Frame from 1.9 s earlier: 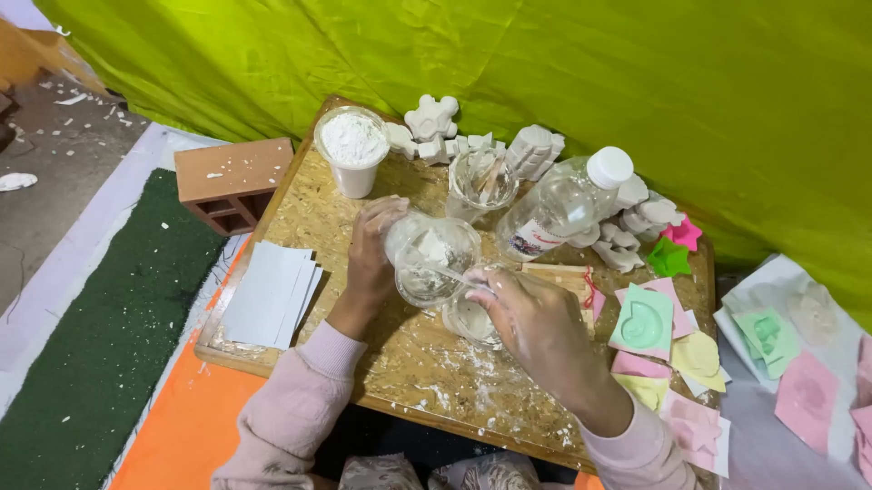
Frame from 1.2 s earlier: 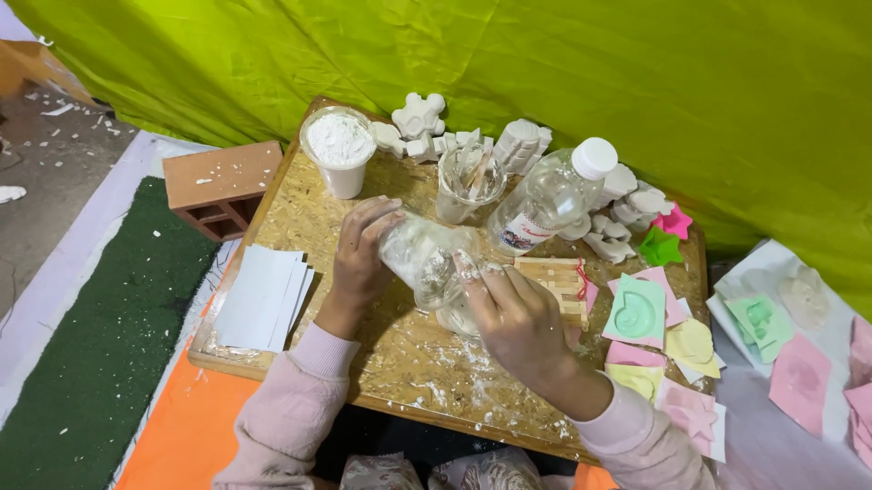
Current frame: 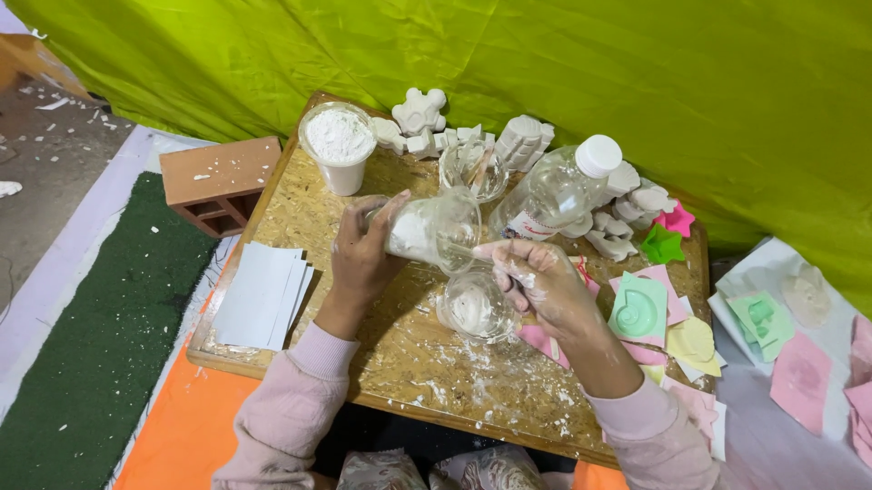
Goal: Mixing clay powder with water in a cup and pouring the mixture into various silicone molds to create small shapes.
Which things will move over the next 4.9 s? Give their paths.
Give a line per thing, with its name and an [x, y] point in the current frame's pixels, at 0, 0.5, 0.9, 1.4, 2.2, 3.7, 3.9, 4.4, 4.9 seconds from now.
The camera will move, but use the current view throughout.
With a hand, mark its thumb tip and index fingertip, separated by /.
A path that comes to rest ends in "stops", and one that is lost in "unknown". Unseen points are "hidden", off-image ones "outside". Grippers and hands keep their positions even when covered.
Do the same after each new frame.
clear plastic cup with powder residue: [432, 229] [430, 229] [409, 215] [405, 229] [426, 256] [428, 249] [428, 247] [425, 244] [424, 239]
clear plastic spoon: [456, 246] [491, 256] [510, 307] [518, 304] [442, 272] hidden [452, 261] [441, 258] [440, 252]
left hand: [411, 233]/[399, 198] [421, 237]/[396, 203] [411, 233]/[376, 191] [406, 228]/[371, 193] [426, 232]/[404, 205] [408, 224]/[399, 203] [401, 221]/[393, 204] [383, 209]/[391, 193] [386, 212]/[384, 195]
right hand: [500, 254]/[480, 249] [555, 272]/[536, 264] [574, 336]/[558, 317] [570, 347]/[568, 336] [462, 284]/[462, 290] [468, 283]/[473, 291] [471, 283]/[464, 291] [467, 274]/[450, 266] [485, 268]/[462, 259]

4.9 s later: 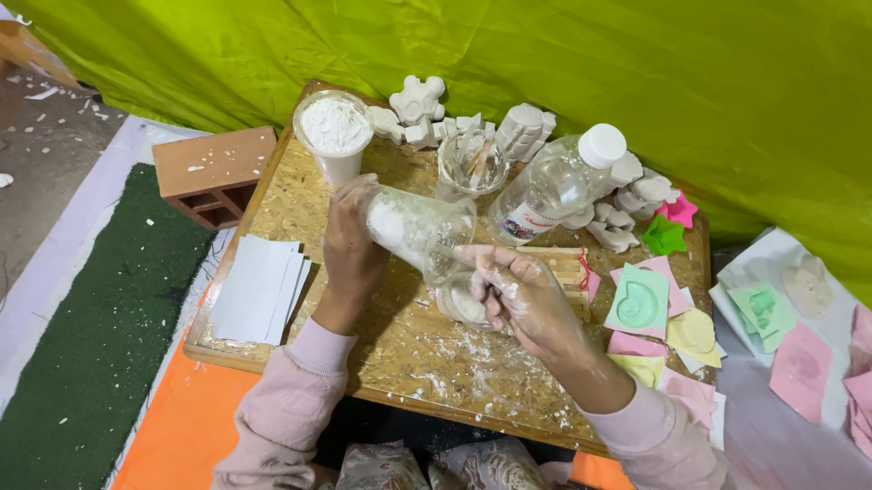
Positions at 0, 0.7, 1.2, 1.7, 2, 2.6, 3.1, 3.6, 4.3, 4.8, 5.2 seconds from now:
clear plastic cup with powder residue: [420, 231] [417, 225] [406, 225] [407, 229] [407, 230] [409, 235] [410, 241] [416, 242] [420, 249] [417, 247] [413, 247]
clear plastic spoon: [436, 245] [509, 296] [518, 310] [517, 310] [515, 311] [511, 315] [513, 313] [527, 307] [468, 272] [464, 268] [460, 266]
mint green silicone mold: [639, 301] [639, 301] [639, 301] [639, 301] [639, 301] [639, 301] [639, 301] [639, 301] [639, 301] [635, 303] [774, 325]
left hand: [381, 204]/[379, 187] [403, 214]/[370, 198] [401, 210]/[366, 196] [402, 213]/[367, 196] [404, 214]/[366, 196] [401, 215]/[365, 195] [403, 217]/[366, 195] [413, 223]/[375, 192] [416, 227]/[386, 200] [416, 227]/[383, 200] [406, 222]/[374, 193]
right hand: [482, 261]/[459, 252] [564, 320]/[538, 306] [566, 349]/[543, 326] [558, 354]/[543, 326] [555, 357]/[543, 328] [550, 364]/[546, 366] [551, 361]/[544, 354] [570, 362]/[565, 338] [600, 319]/[602, 294] [647, 324]/[676, 319] [775, 356]/[785, 385]

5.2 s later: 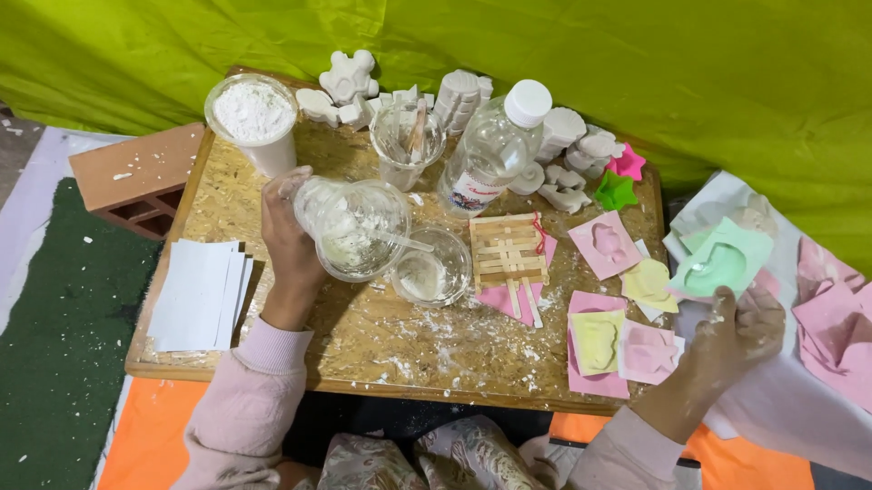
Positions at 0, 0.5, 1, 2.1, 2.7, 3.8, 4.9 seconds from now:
clear plastic cup with powder residue: [354, 227] [358, 230] [363, 238] [357, 228] [369, 227] [373, 226] [424, 216]
clear plastic spoon: [406, 241] [408, 248] [412, 266] hidden hidden hidden [469, 259]
mint green silicone mold: [721, 261] [593, 253] [577, 253] stops
left hand: [345, 202]/[302, 174] [352, 205]/[308, 181] [334, 195]/[315, 191] [368, 202]/[329, 172] [366, 204]/[331, 176] [375, 211]/[339, 177] [376, 181]/[409, 170]
right hand: [724, 291]/[734, 317] [604, 270]/[616, 257] [486, 331]/[512, 263] [402, 257]/[406, 264] [404, 248]/[413, 260] [419, 250]/[422, 267] [502, 285]/[496, 272]

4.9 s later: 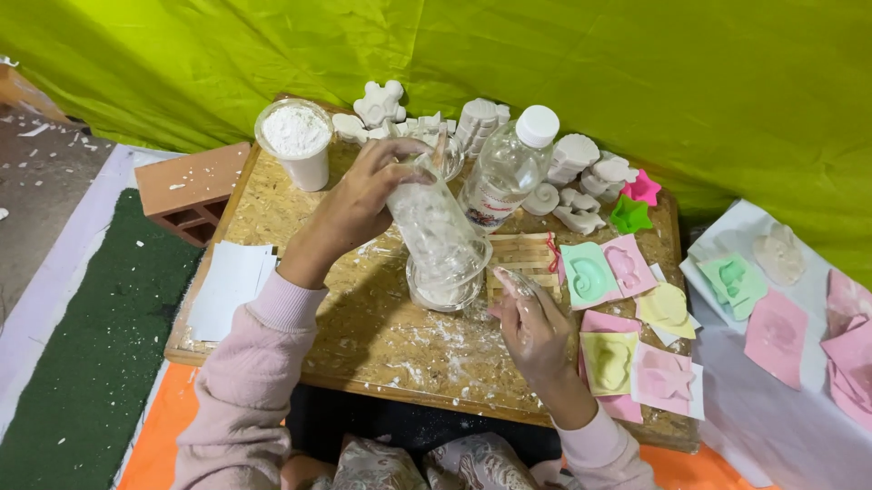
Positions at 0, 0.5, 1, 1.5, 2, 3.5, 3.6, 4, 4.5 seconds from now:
clear plastic cup with powder residue: [437, 225] [442, 233] [443, 237] [448, 234] [431, 220] [424, 200] [419, 194] [403, 214] [446, 240]
clear plastic spoon: [480, 269] [480, 275] [481, 281] [481, 287] [492, 290] [496, 256] [502, 247] [497, 240] [488, 262]
left hand: [396, 193]/[425, 182] [405, 188]/[447, 190] [419, 192]/[455, 201] [425, 187]/[458, 187] [414, 193]/[415, 171] [407, 212]/[385, 162] [404, 215]/[382, 163] [384, 211]/[376, 163] [396, 184]/[444, 182]
right hand: [510, 296]/[504, 283] [496, 286]/[494, 288] [497, 294]/[495, 292] [495, 307]/[493, 303] [530, 319]/[529, 319] [544, 297]/[536, 290] [552, 290]/[541, 283] [556, 284]/[549, 273] [487, 287]/[487, 307]

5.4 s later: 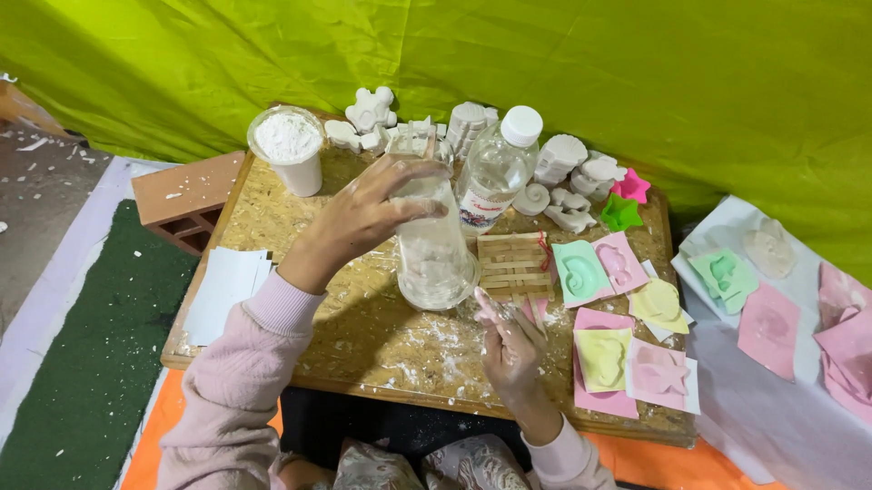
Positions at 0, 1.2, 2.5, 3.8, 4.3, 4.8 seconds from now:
clear plastic cup with powder residue: [433, 241] [433, 231] [361, 172] [343, 187] stops
clear plastic spoon: [471, 289] [475, 291] [449, 192] hidden hidden hidden
clear plastic water bottle: [496, 173] [496, 173] [496, 173] [502, 174] [511, 173] [570, 256]
white bottle cap: [520, 125] [520, 125] [520, 125] [533, 125] [544, 125] [626, 200]
left hand: [423, 203]/[452, 209] [419, 193]/[429, 195] [368, 233]/[351, 184] [370, 237]/[327, 212] [335, 282]/[324, 241] [425, 323]/[420, 247]
right hand: [492, 318]/[484, 305] [511, 306]/[496, 296] [520, 218]/[504, 206] [477, 212]/[538, 160] [472, 193]/[528, 159] [520, 278]/[586, 212]

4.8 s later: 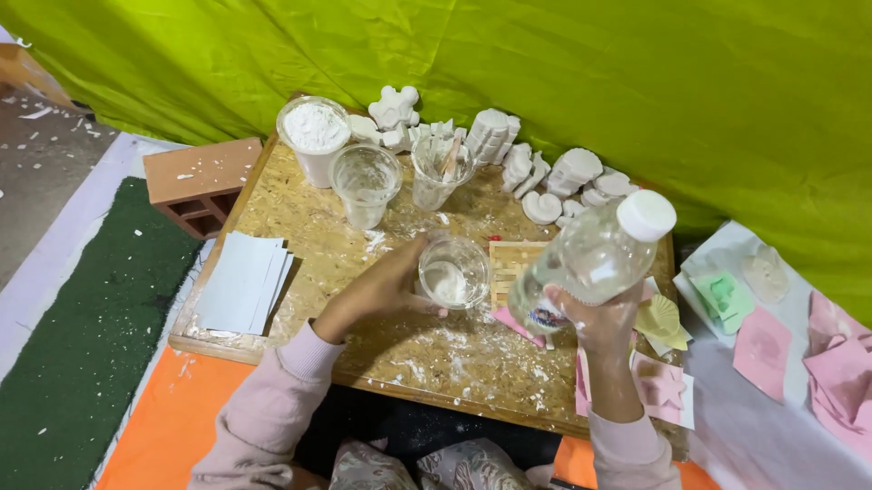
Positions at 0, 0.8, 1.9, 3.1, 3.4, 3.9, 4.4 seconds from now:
clear plastic water bottle: [586, 265] [536, 316] [540, 301] [542, 296] [535, 295] [541, 298] [553, 303]
white bottle cap: [646, 215] [515, 270] [428, 197] [399, 216] stops
left hand: [443, 321]/[442, 245] [482, 300]/[512, 285] [404, 181]/[436, 199] [367, 212]/[410, 212] stops
right hand: [539, 283]/[608, 224] [516, 357]/[546, 270] [521, 341]/[550, 267] [535, 351]/[563, 261] [527, 345]/[552, 264] [537, 352]/[554, 260] [559, 357]/[576, 273]

